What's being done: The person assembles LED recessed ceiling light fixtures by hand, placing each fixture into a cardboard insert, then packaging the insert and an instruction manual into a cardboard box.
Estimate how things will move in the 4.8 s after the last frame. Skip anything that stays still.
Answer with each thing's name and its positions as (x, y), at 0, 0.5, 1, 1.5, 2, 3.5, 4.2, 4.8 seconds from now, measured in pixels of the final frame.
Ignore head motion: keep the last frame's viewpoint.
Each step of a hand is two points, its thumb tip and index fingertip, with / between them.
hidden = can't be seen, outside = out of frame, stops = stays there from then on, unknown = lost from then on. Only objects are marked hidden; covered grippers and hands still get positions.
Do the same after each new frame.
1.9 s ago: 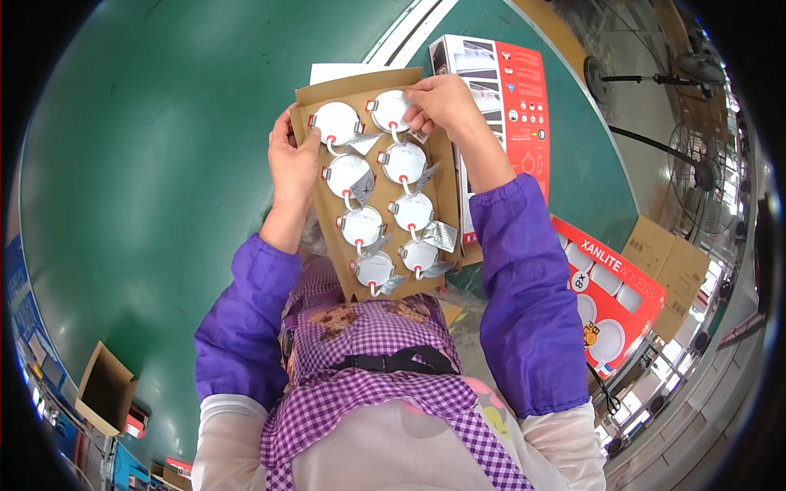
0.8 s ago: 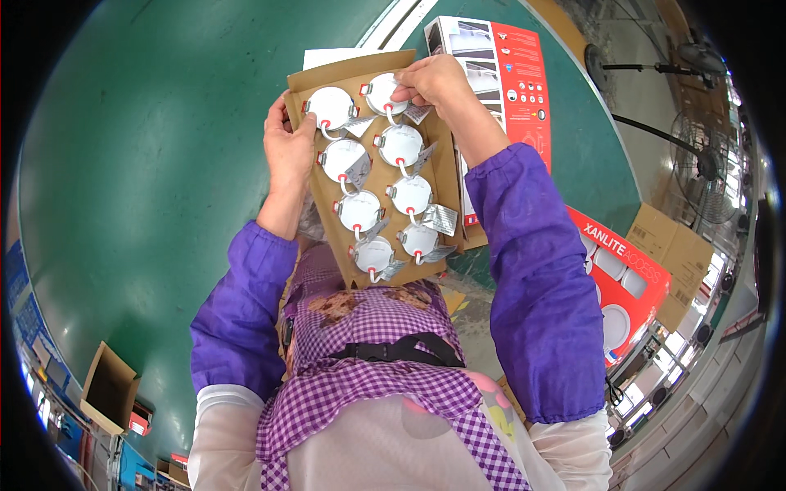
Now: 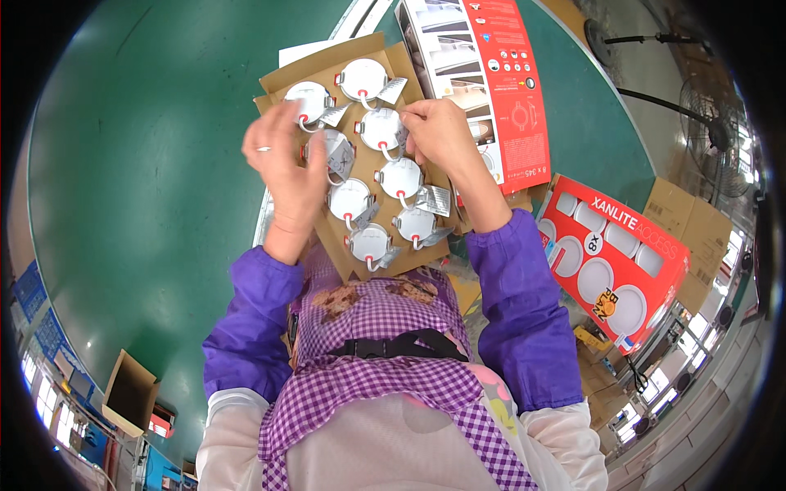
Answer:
left hand: (314, 136)/(295, 108) (368, 166)/(375, 135) (369, 168)/(382, 138) (369, 167)/(381, 136) (370, 171)/(381, 143) (331, 223)/(335, 207) (344, 232)/(343, 210) (348, 230)/(349, 207)
right hand: (401, 116)/(396, 122) (389, 111)/(387, 118) (385, 108)/(390, 114) (387, 108)/(390, 114) (421, 145)/(418, 145) (426, 192)/(422, 187) (406, 197)/(401, 193) (356, 177)/(360, 178)

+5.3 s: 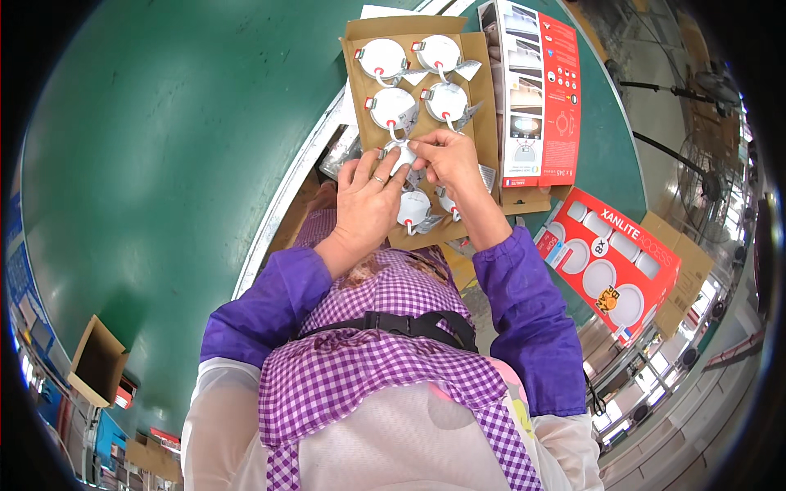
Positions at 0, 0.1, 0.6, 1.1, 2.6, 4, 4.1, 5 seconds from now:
left hand: (392, 191)/(404, 167) (392, 191)/(404, 167) (392, 191)/(403, 169) (385, 189)/(397, 166) (429, 220)/(445, 196) (390, 237)/(401, 218) (390, 236)/(402, 217) (391, 229)/(404, 213)
right hand: (411, 145)/(412, 147) (410, 145)/(411, 147) (426, 136)/(422, 138) (488, 181)/(481, 179) (454, 176)/(452, 179) (437, 193)/(433, 189) (427, 192)/(421, 191) (419, 196)/(414, 191)

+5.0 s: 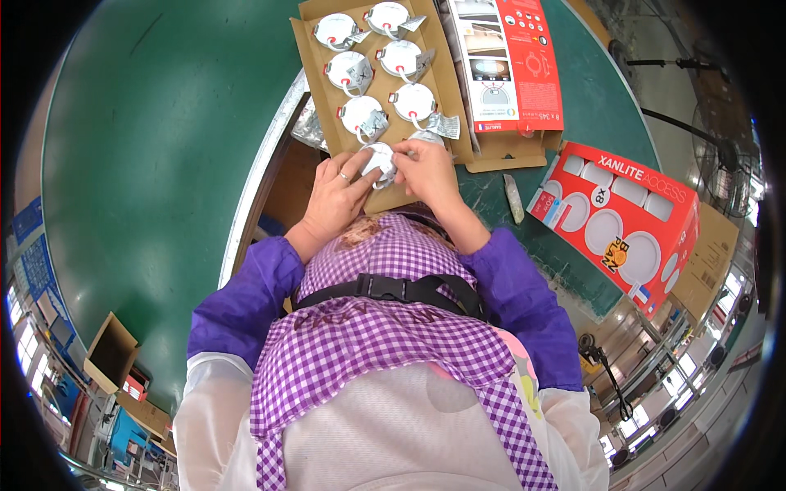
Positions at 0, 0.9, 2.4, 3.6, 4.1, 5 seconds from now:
left hand: (367, 191)/(377, 172) (347, 130)/(343, 97) (367, 54)/(369, 20) (347, 34)/(351, 23) (346, 25)/(343, 25) (343, 29)/(333, 27)
right hand: (394, 156)/(391, 154) (423, 179)/(421, 166) (424, 54)/(415, 32) (366, 37)/(361, 32) (351, 77)/(346, 44) (334, 78)/(341, 62)

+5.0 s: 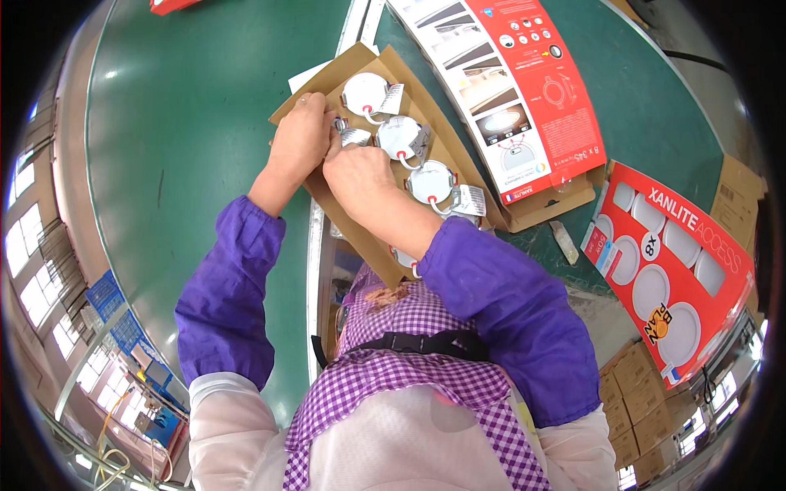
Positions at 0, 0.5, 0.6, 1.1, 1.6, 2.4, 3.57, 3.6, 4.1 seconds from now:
left hand: (331, 113)/(319, 115) (329, 116)/(322, 116) (331, 117)/(324, 115) (416, 182)/(417, 154) (416, 153)/(409, 137) (440, 187)/(425, 163) (424, 202)/(421, 186) (421, 200)/(418, 186) (421, 191)/(415, 184)
right hand: (345, 170)/(344, 148) (431, 181)/(430, 160) (436, 187)/(436, 168) (484, 202)/(479, 187) (498, 224)/(496, 209) (490, 224)/(494, 206) (452, 201)/(437, 188) (451, 202)/(437, 189) (444, 200)/(433, 186)

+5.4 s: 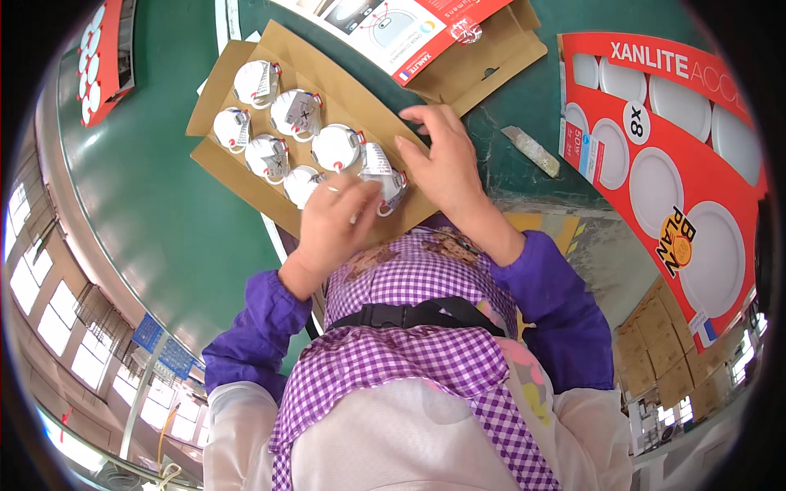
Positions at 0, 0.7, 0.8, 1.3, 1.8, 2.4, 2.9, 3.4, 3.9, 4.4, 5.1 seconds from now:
left hand: (369, 196)/(376, 176) (389, 203)/(372, 163) (391, 201)/(373, 162) (397, 200)/(378, 168) (404, 194)/(384, 165) (403, 193)/(381, 167) (369, 203)/(357, 183) (332, 222)/(323, 211) (322, 211)/(330, 199) (329, 208)/(327, 201) (390, 198)/(373, 163)
right hand: (397, 147)/(404, 116) (405, 163)/(398, 150) (406, 163)/(398, 149) (405, 162)/(402, 145) (407, 159)/(400, 141) (406, 160)/(394, 141) (402, 152)/(395, 136) (406, 150)/(400, 134) (408, 148)/(405, 127) (409, 151)/(405, 134) (405, 155)/(395, 140)

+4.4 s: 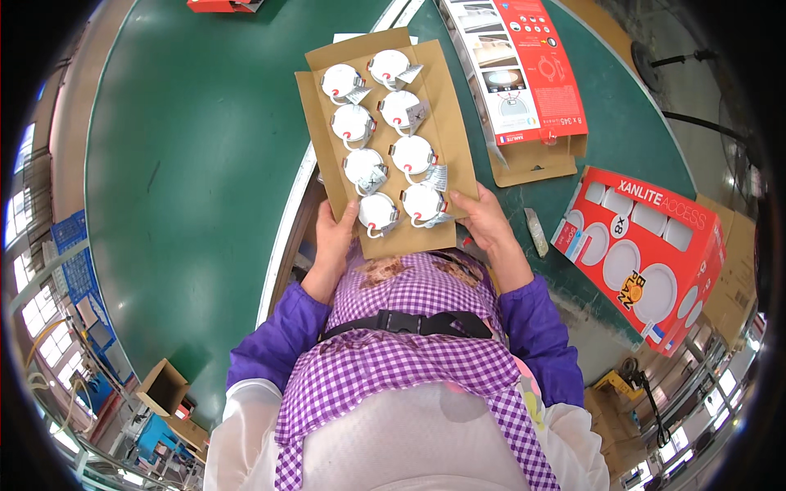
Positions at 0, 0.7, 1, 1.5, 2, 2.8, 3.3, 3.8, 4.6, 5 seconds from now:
small blade with tape-wrapped handle: (537, 232) (537, 232) (537, 232) (537, 232) (537, 232) (526, 224) (468, 228) (444, 199) stops
left hand: (355, 203)/(348, 198) (421, 218)/(428, 184) (421, 219)/(431, 187) (431, 208)/(431, 188) (430, 207)/(428, 191) (425, 216)/(431, 200) stops
right hand: (451, 191)/(448, 179) (446, 193)/(440, 179) (441, 192)/(438, 178) (438, 194)/(437, 179) (436, 193)/(433, 178) (517, 227)/(526, 217) (459, 227)/(458, 219) (441, 196)/(446, 191) (445, 199)/(450, 193) (448, 203)/(453, 197)

